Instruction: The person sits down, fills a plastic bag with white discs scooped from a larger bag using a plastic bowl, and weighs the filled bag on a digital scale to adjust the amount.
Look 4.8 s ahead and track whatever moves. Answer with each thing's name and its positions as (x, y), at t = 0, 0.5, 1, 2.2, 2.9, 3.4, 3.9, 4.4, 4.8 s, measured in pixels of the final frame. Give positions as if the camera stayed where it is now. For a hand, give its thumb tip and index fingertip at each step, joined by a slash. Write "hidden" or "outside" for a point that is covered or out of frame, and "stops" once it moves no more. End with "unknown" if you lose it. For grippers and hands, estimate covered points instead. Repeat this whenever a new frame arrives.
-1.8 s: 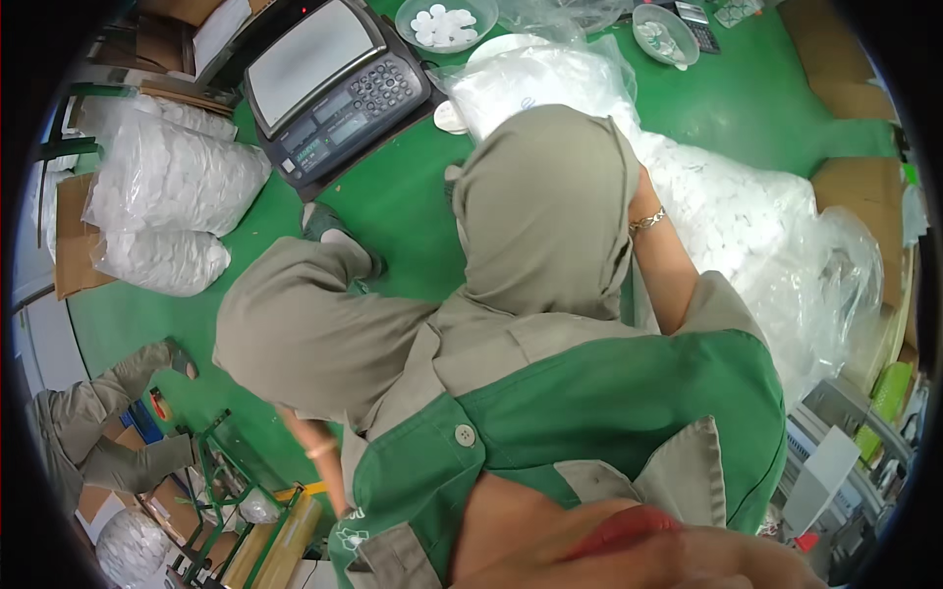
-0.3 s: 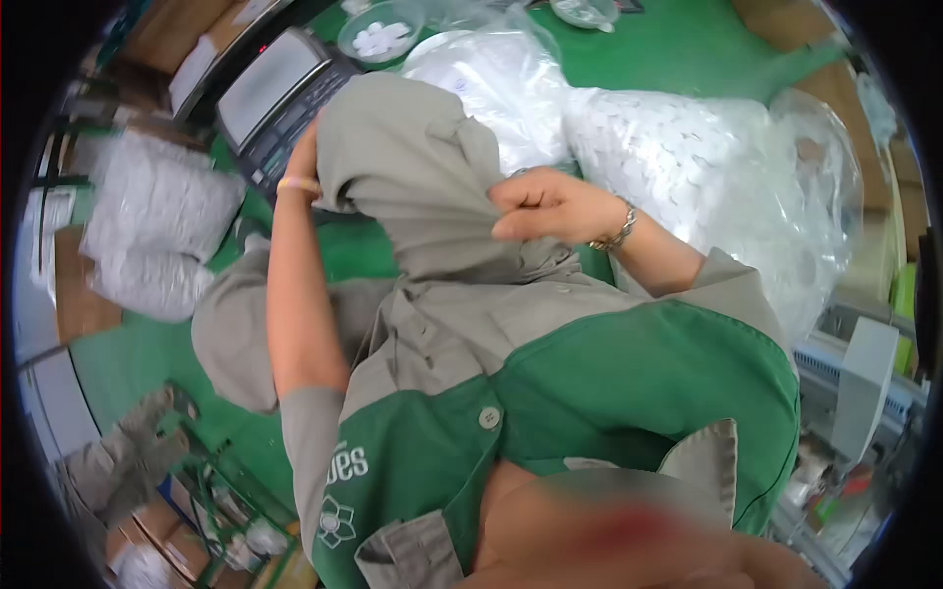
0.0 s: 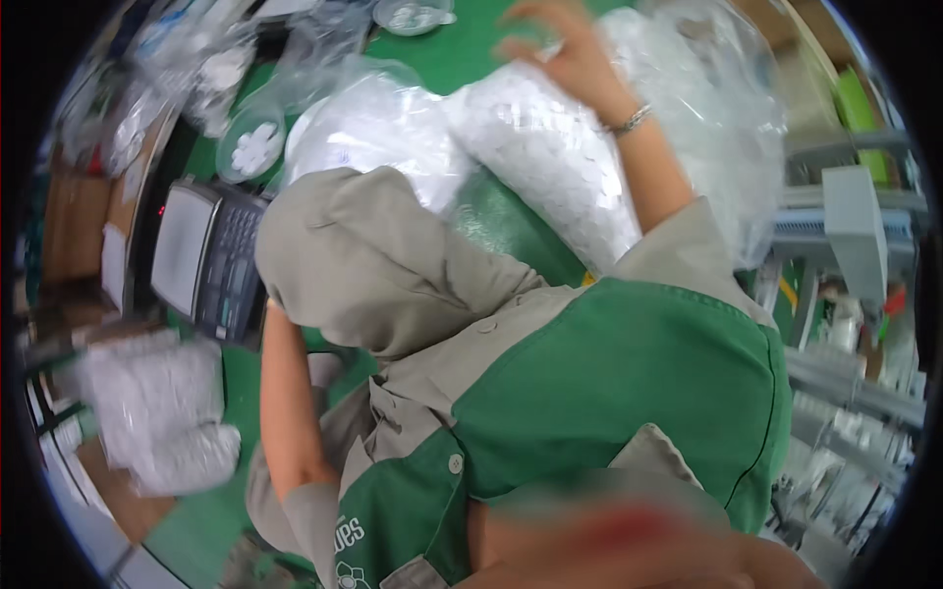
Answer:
large clear bag of white discs: (619, 147) (627, 131) (586, 110) (668, 123) (678, 123) (674, 93) (643, 119) (498, 73) (498, 73)
round white handwritten label: hidden (631, 106) (631, 106) (631, 106) (684, 92) (721, 86) (568, 247) (549, 150) (403, 114)
left hand: (308, 233)/(327, 233) (147, 252)/(155, 248) (243, 193)/(251, 185) (622, 30)/(638, 47) outside outside outside (487, 65)/(510, 52) (341, 50)/(350, 63)
right hand: (506, 44)/(513, 24) (524, 97)/(522, 91) (548, 82)/(556, 79) (616, 163)/(596, 163) (807, 227)/(810, 192) (737, 71)/(731, 69) (586, 219)/(578, 214) (516, 91)/(518, 127) (470, 55)/(401, 75)

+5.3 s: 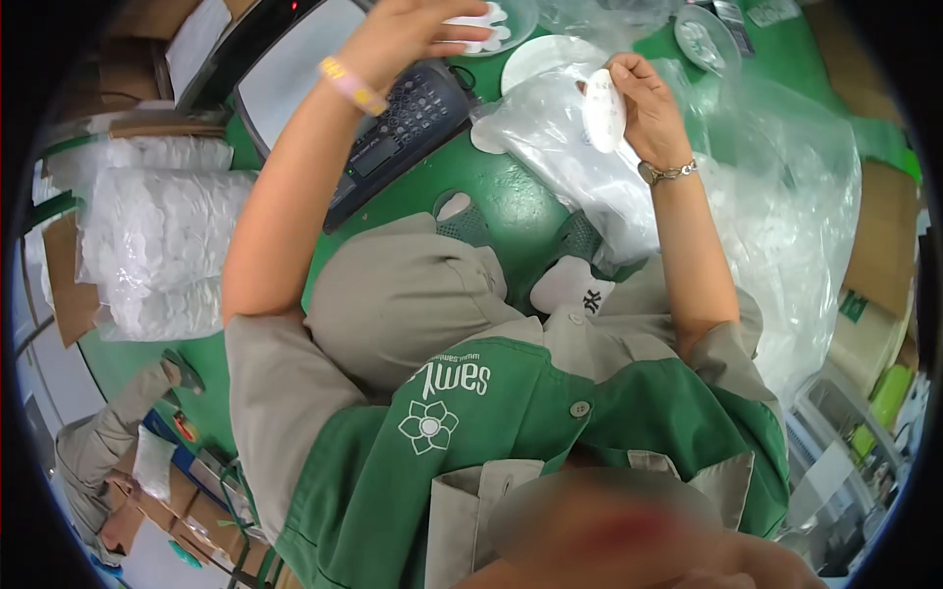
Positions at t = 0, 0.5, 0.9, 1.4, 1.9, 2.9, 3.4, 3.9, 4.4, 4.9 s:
round white handwritten label: (601, 110) (529, 130) (504, 127) (511, 134) (493, 137) stops
clear pack of empty plastic bags: (582, 155) (582, 155) (582, 155) (582, 155) (582, 155) (622, 134) (657, 122) (565, 111) (539, 121) (538, 121)
small white disc: hidden hidden hidden hidden hidden (742, 140) (742, 140) (719, 125) hidden hidden
left hand: outside (336, 82)/(354, 75) (343, 82)/(361, 75) unknown
right hand: (608, 71)/(597, 73) (526, 109)/(525, 109) (500, 98)/(501, 101) (510, 104)/(510, 111) (545, 133)/(557, 108) (702, 139)/(709, 140) (747, 148)/(745, 150) (712, 129)/(719, 125) (672, 124)/(677, 102) (651, 144)/(654, 130)

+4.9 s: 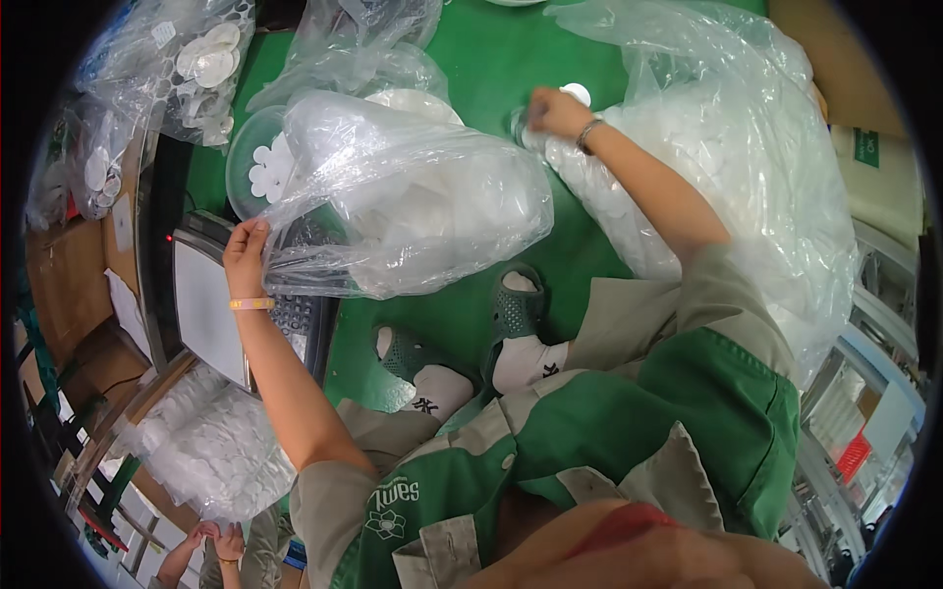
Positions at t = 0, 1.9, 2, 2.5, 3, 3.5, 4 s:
large clear bag of white discs: (722, 177) (707, 161) (714, 166) (727, 182) (761, 246) (742, 245) (723, 246)
clear pack of empty plastic bags: (413, 199) (462, 205) (463, 198) (424, 128) (498, 136) stops
left hand: (259, 224)/(262, 221) (422, 77)/(435, 73) (454, 53)/(466, 53) (280, 50)/(275, 42) (722, 272)/(724, 230) (739, 356)/(768, 338) (646, 19)/outside
right hand: (543, 135)/(539, 113) (689, 223)/(685, 161) (704, 241)/(704, 181) (870, 298)/(876, 289) (670, 352)/(658, 337) (826, 284)/(845, 276) (731, 340)/(731, 313)

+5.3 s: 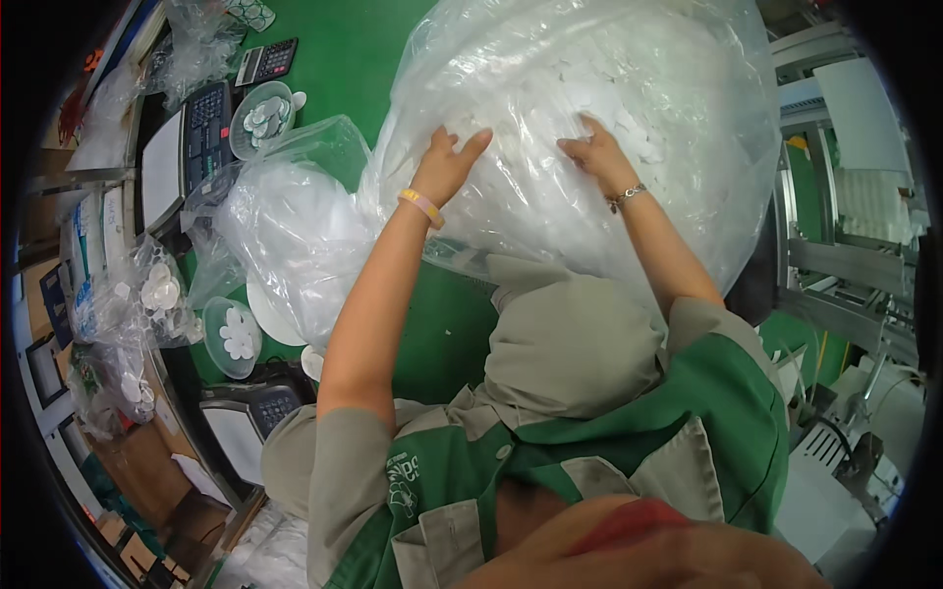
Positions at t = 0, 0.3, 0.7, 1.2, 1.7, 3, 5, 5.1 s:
large clear bag of white discs: (575, 147) (572, 145) (548, 163) (541, 135) (555, 111) stops
clear pack of empty plastic bags: (295, 236) (295, 236) (295, 236) (295, 236) (303, 256) (311, 239) (231, 358) (231, 358)
single clear plastic bag: hidden hidden hidden hidden hidden outside hidden (295, 184)
left hand: (490, 137)/(455, 132) (468, 131)/(473, 127) (445, 224)/(447, 216) (369, 183)/(364, 168) (277, 332)/(276, 325) (293, 293)/(299, 287) (252, 269)/(286, 242) (241, 275)/(252, 265)
right hand: (555, 147)/(566, 113) (496, 247)/(457, 229) outside (596, 60)/(593, 53) (335, 212)/(332, 191) unknown

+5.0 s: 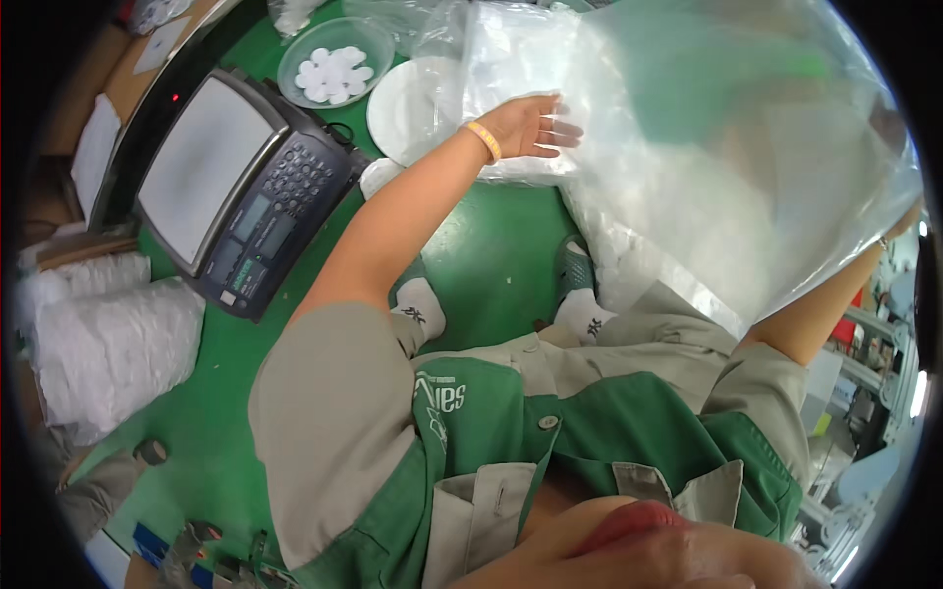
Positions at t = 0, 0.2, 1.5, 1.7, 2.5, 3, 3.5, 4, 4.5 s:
single clear plastic bag: hidden (702, 147) (269, 62) (199, 82) (340, 11) (587, 252) (677, 289) (695, 232) (641, 183)
clear plastic bowl: (334, 65) (334, 65) (334, 65) (334, 65) (607, 83) (677, 137) (708, 235) (814, 345) (729, 281)
left hand: (546, 80)/(562, 104) (522, 66)/(526, 73) unknown

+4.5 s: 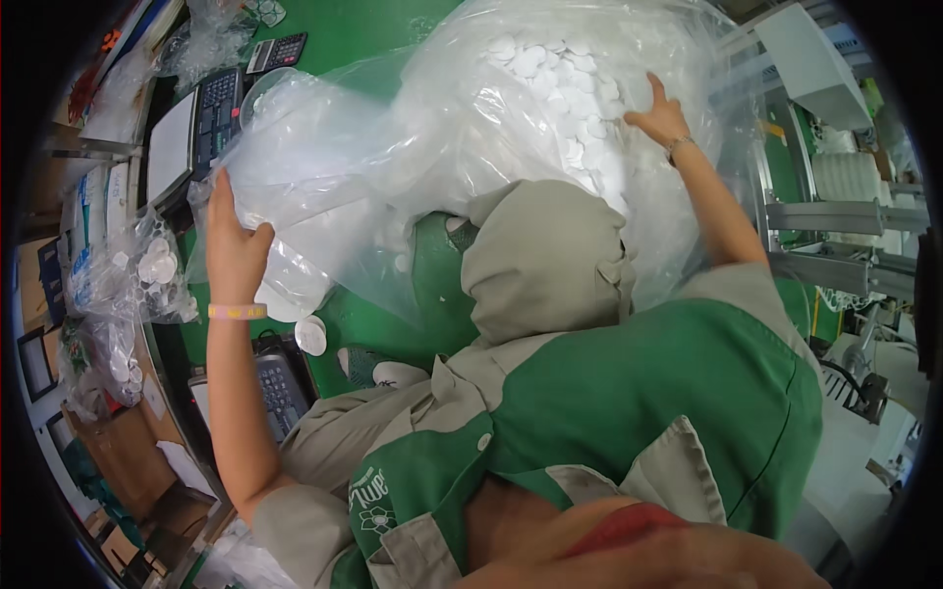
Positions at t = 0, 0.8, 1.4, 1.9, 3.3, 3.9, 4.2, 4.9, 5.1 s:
single clear plastic bag: (346, 199) (351, 187) (356, 183) (346, 193) (358, 239) (377, 213) (372, 220) (375, 202) (365, 192)
clear plastic bowl: (597, 88) (569, 94) (605, 82) (608, 88) (403, 148) (613, 116) (565, 103) (601, 84) (611, 83)
left hand: (263, 212)/(229, 172) (233, 203)/(237, 178) (280, 168)/(271, 151) (263, 197)/(232, 145) (248, 222)/(224, 136) (249, 278)/(269, 263) (263, 266)/(265, 223) (290, 262)/(271, 193) (287, 259)/(262, 182)
right hand: (629, 116)/(652, 73) (599, 124)/(591, 124) (642, 129)/(624, 112) (648, 136)/(627, 115) (485, 131)/outside (630, 149)/(641, 115) (585, 115)/(590, 121) (635, 125)/(619, 108) (648, 131)/(629, 109)

